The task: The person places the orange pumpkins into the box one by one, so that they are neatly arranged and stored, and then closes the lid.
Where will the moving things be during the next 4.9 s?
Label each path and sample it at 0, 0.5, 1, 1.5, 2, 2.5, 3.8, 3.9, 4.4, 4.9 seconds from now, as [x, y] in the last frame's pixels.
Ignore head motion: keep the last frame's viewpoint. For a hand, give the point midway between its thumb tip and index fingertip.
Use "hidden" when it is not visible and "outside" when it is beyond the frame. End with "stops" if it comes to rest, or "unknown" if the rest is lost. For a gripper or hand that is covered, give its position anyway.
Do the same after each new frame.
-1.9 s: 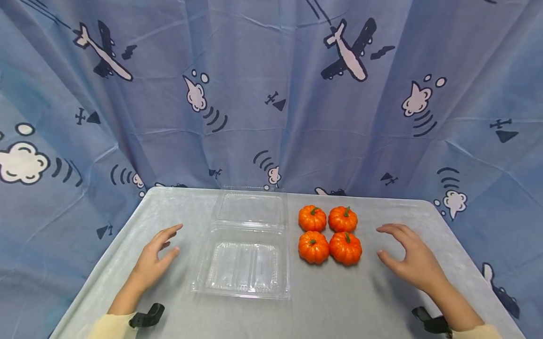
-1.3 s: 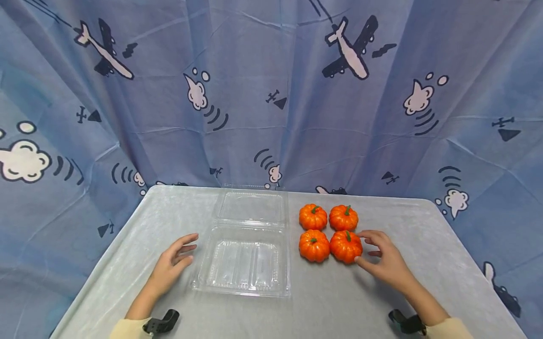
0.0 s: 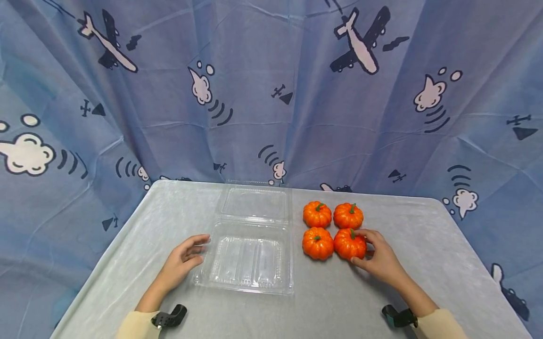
small orange pumpkin: [350, 245] [353, 247] [354, 252] [348, 256] [332, 255] [310, 255] [263, 266] [262, 267] [259, 272] [261, 273]
right hand: [361, 245] [363, 246] [365, 250] [360, 254] [345, 251] [323, 252] [274, 261] [273, 261] [270, 267] [272, 267]

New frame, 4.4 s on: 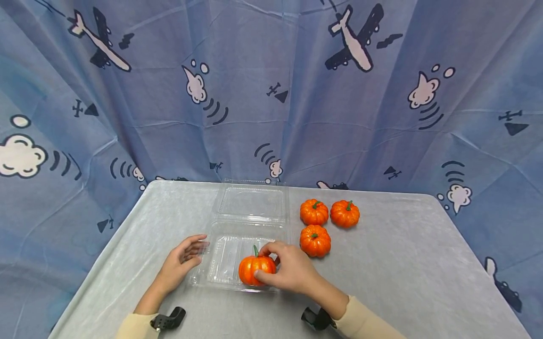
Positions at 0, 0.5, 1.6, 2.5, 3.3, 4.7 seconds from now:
right hand: [268, 266] [270, 265] [272, 263] [270, 265] [277, 260] [322, 244]

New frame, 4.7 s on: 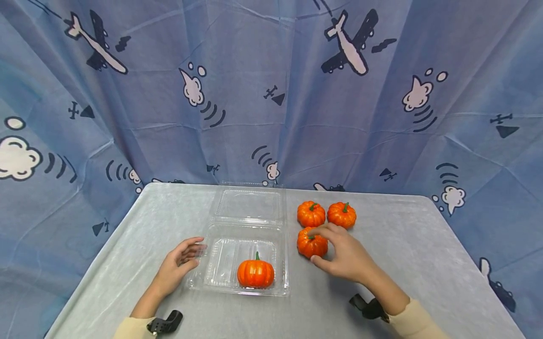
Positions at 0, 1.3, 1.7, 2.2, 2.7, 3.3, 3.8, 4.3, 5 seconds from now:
small orange pumpkin: [312, 243] [312, 243] [312, 243] [312, 243] [312, 243] [311, 244] [312, 244] [309, 242] [297, 236]
right hand: [319, 245] [322, 243] [322, 244] [321, 245] [322, 244] [320, 244] [320, 243] [316, 238] [307, 233]

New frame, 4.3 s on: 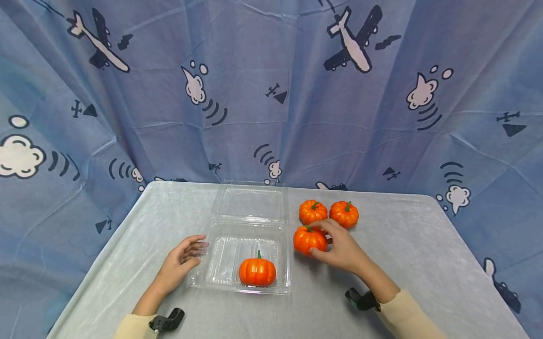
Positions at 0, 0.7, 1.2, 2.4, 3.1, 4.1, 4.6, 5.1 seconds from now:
small orange pumpkin: [311, 241] [299, 235] [286, 233] [243, 243] [223, 257] [220, 268] stops
right hand: [318, 237] [309, 232] [295, 229] [252, 238] [230, 252] [226, 263] stops

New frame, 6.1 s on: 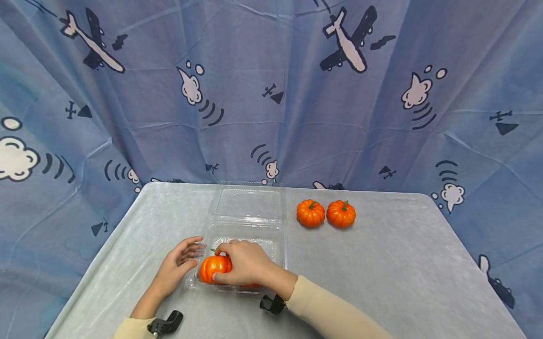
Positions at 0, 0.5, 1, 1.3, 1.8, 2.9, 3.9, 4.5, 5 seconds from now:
right hand: [225, 266] [224, 264] [230, 257] [237, 252] [255, 241] [296, 211] [308, 206] stops

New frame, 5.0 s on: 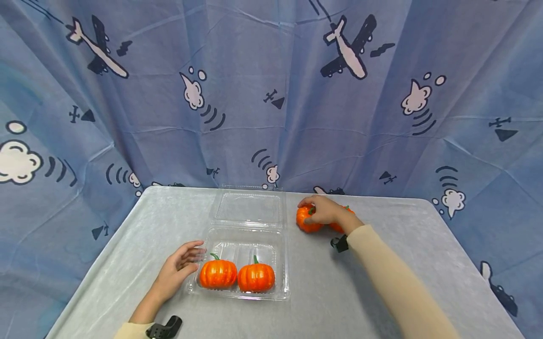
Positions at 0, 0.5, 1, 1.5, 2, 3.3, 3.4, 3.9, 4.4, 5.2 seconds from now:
small orange pumpkin: [310, 218] [308, 218] [304, 216] [299, 217] [287, 220] [242, 230] [238, 231] [229, 241] [229, 243] [228, 247]
right hand: [311, 214] [310, 212] [304, 211] [300, 213] [287, 216] [244, 232] [241, 232] [233, 243] [232, 246] [232, 250]

